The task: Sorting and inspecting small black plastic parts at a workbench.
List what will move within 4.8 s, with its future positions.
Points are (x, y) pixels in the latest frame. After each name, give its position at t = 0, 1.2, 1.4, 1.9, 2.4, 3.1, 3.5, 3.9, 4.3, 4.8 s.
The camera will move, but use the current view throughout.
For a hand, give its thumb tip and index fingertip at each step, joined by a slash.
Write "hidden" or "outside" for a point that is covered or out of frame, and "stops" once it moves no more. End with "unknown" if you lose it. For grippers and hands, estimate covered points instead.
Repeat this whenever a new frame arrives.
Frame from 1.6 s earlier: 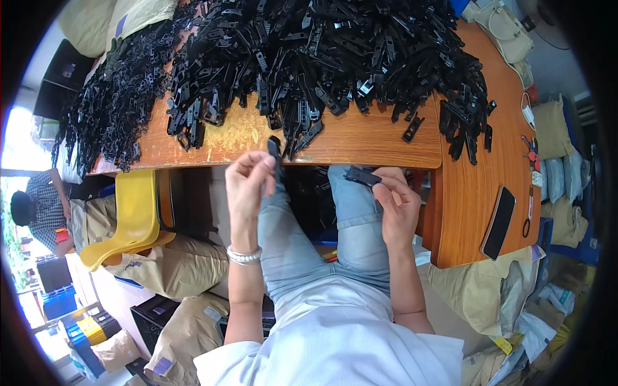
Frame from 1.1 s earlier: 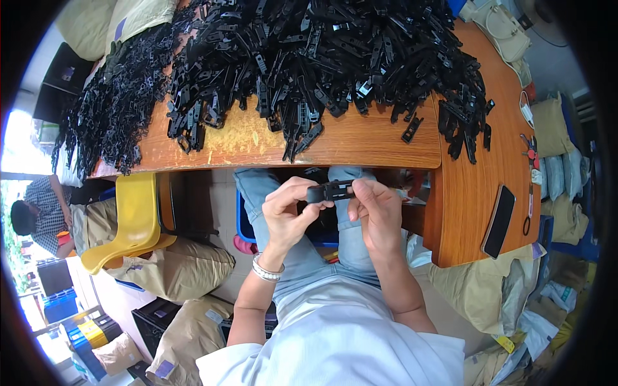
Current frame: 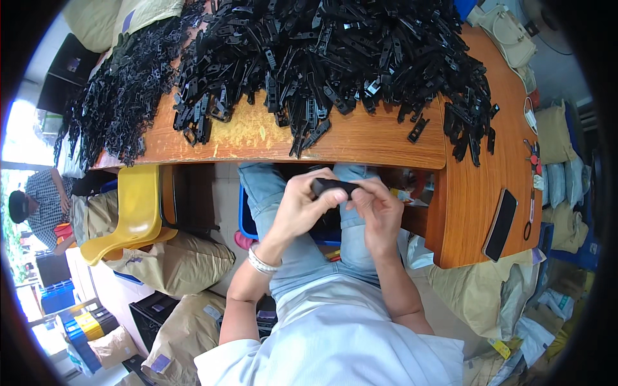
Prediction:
black plastic latch lever: (346, 190) (325, 202) (334, 196) (337, 204) (337, 205) hidden hidden hidden hidden hidden
black plastic latch cover: (328, 186) (312, 206) (322, 198) (326, 206) (328, 209) hidden hidden hidden hidden hidden
black plastic latch base: hidden (323, 179) (327, 184) (333, 187) (334, 200) hidden hidden hidden hidden hidden
small black plastic frame: hidden hidden hidden hidden hidden hidden hidden hidden (285, 121) (354, 191)
left hand: (345, 194)/(339, 195) (320, 179)/(323, 166) (335, 202)/(326, 167) (332, 217)/(328, 184) (334, 221)/(331, 195) (257, 148)/(257, 148) (204, 101)/(200, 101) (195, 95)/(195, 93) (284, 134)/(280, 109) (349, 196)/(361, 185)
right hand: (351, 192)/(349, 181) (337, 205)/(337, 193) (341, 198)/(346, 187) (343, 208)/(348, 188) (347, 202)/(346, 184) (342, 209)/(337, 201) (351, 208)/(344, 201) (436, 186)/(430, 182) (466, 94)/(471, 93) (395, 196)/(388, 188)

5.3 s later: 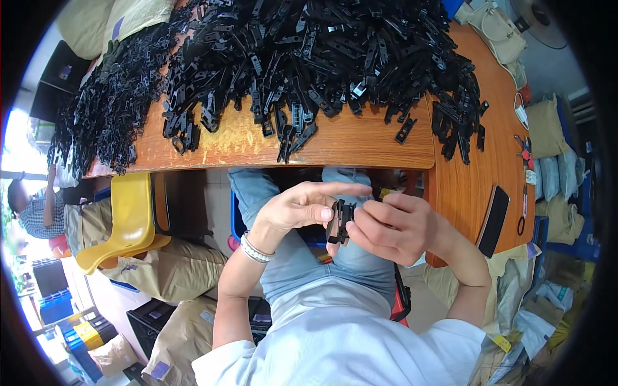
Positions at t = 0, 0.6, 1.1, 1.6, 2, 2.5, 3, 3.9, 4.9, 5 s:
small black plastic frame: (337, 222) (340, 212) (346, 191) (375, 179) (340, 172) (327, 183) hidden hidden hidden hidden
black plastic latch lever: (348, 214) (348, 210) (354, 194) (379, 181) (344, 172) (334, 182) (332, 188) (331, 186) (328, 194) (331, 195)
black plastic latch cover: hidden hidden hidden hidden (297, 157) (308, 184) (310, 185) (312, 187) (314, 201) (316, 201)
black plastic latch base: hidden hidden hidden hidden hidden hidden hidden (276, 162) (320, 190) (321, 191)
left hand: (328, 216)/(362, 196) (331, 206)/(353, 191) (337, 189)/(347, 174) (287, 143)/(280, 144) (293, 164)/(293, 159) (312, 189)/(317, 186) (327, 194)/(324, 189) (283, 168)/(279, 146) (319, 211)/(319, 182) (319, 214)/(318, 185)
right hand: (366, 228)/(354, 227) (362, 226)/(358, 221) (355, 217)/(360, 195) (385, 196)/(383, 186) (358, 172)/(351, 174) (343, 183)/(342, 184) (330, 200)/(337, 186) (338, 192)/(337, 180) (334, 197)/(334, 177) (333, 201)/(333, 180)

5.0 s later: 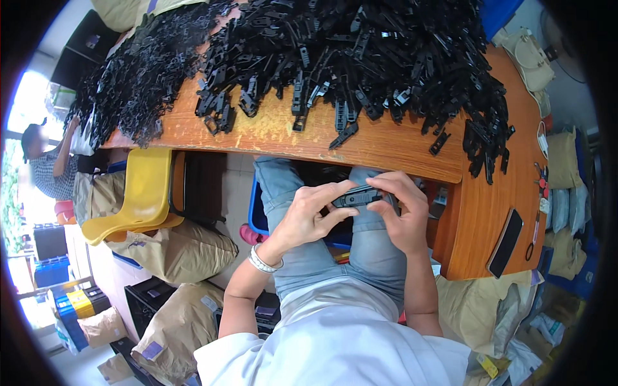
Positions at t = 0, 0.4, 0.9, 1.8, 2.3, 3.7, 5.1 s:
small black plastic frame: hidden hidden hidden (337, 169) (342, 181) (391, 204) (378, 185)
black plastic latch lever: hidden hidden hidden hidden hidden (400, 203) (384, 186)
black plastic latch cover: (344, 135) (344, 135) (344, 135) (344, 135) (344, 135) (344, 135) (363, 180)
left hand: (350, 213)/(353, 184) (225, 113)/(219, 111) (234, 109)/(229, 110) (338, 181)/(326, 170) (343, 192)/(335, 184) (391, 181)/(403, 193) (355, 189)/(361, 186)
right hand: (367, 202)/(370, 181) (366, 205)/(356, 193) (372, 215)/(367, 204) (491, 124)/(483, 116) (488, 115)/(491, 113) (408, 207)/(408, 195) (394, 192)/(389, 194)

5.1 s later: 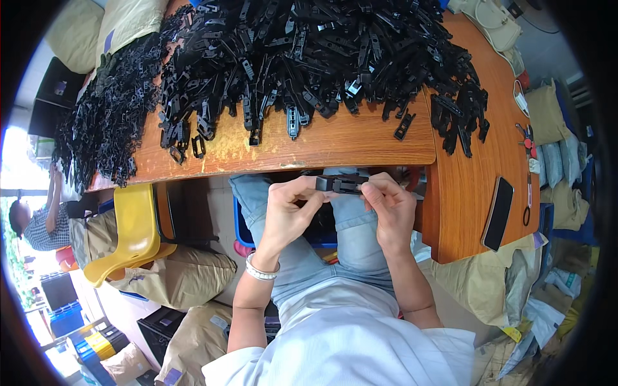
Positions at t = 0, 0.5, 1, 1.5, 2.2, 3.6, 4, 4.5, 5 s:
black plastic latch lever: (351, 183) (348, 194) (355, 180) (330, 166) (331, 183) hidden hidden hidden hidden
black plastic latch cover: (325, 183) (325, 191) (338, 177) (315, 170) (313, 188) hidden hidden hidden hidden
black plastic latch base: (293, 122) (293, 122) (306, 137) (318, 151) (318, 177) hidden hidden hidden hidden
small black plastic frame: (198, 147) (198, 147) (198, 147) (198, 147) (198, 147) (224, 146) (355, 170) (347, 173) (345, 199)
black plastic latch lever: hidden hidden hidden hidden hidden hidden (376, 162) (386, 172) (356, 194)
left hand: (323, 192)/(327, 188) (347, 195)/(341, 199) (289, 140)/(298, 123) (307, 154)/(308, 149) (322, 194)/(317, 167) (235, 146)/(218, 127) (348, 185)/(348, 155) (350, 184)/(352, 152) (342, 180)/(362, 191)
right hand: (361, 188)/(358, 191) (351, 197)/(354, 187) (363, 184)/(359, 177) (341, 168)/(338, 157) (339, 177)/(337, 158) (467, 87)/(468, 85) (396, 170)/(395, 162) (385, 189)/(386, 179) (372, 204)/(369, 192)

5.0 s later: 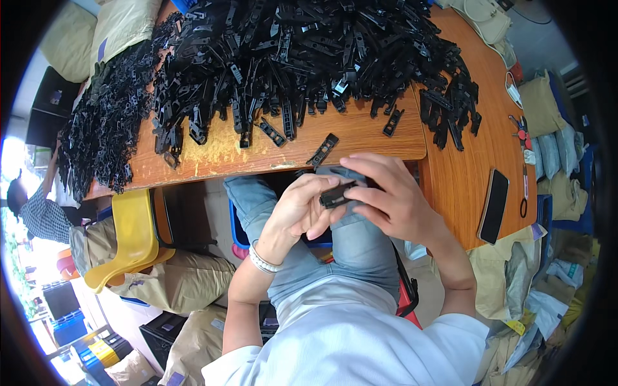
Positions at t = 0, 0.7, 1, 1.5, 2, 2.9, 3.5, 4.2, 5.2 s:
black plastic latch cover: (323, 150) (335, 173) (336, 179) (334, 188) (342, 176) (320, 192) (311, 204) hidden hidden
small black plastic frame: (334, 197) (357, 174) (355, 179) hidden hidden hidden hidden hidden hidden
black plastic latch lever: (346, 192) (364, 174) (362, 178) (356, 188) (360, 180) (338, 191) (330, 197) hidden hidden
black plastic latch base: hidden hidden hidden hidden hidden (326, 177) (320, 194) hidden hidden
left hand: (331, 178)/(352, 189) (333, 179)/(339, 176) (338, 187)/(343, 186) (355, 195)/(353, 191) (293, 121)/(278, 116) (331, 204)/(325, 176) (325, 209)/(320, 188) (218, 151)/(213, 144) (215, 136)/(210, 139)
right hand: (362, 201)/(358, 189) (383, 171)/(371, 179) (372, 179)/(367, 186) (357, 195)/(361, 183) (369, 182)/(364, 175) (345, 194)/(351, 180) (342, 197)/(337, 185) (328, 213)/(320, 204) (447, 79)/(444, 71)

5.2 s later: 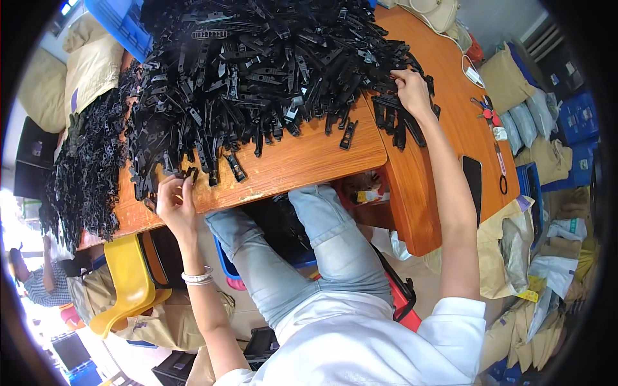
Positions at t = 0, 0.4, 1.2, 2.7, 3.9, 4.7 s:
small black plastic frame: hidden (235, 185) (315, 195) (358, 180) hidden hidden
black plastic latch lever: hidden (412, 82) (333, 196) (364, 181) (428, 190) (419, 188)
black plastic latch cover: (348, 134) (348, 134) (348, 134) (343, 177) (417, 182) (408, 180)
left hand: (186, 178)/(181, 182) (245, 189)/(222, 169) (321, 208)/(312, 181) (337, 160)/(342, 188) (387, 106)/(390, 101) (399, 127)/(392, 115)
right hand: (399, 78)/(395, 71) (411, 87)/(412, 71) (333, 194)/(333, 186) (372, 182)/(374, 182) (435, 194)/(431, 184) (427, 192)/(423, 184)

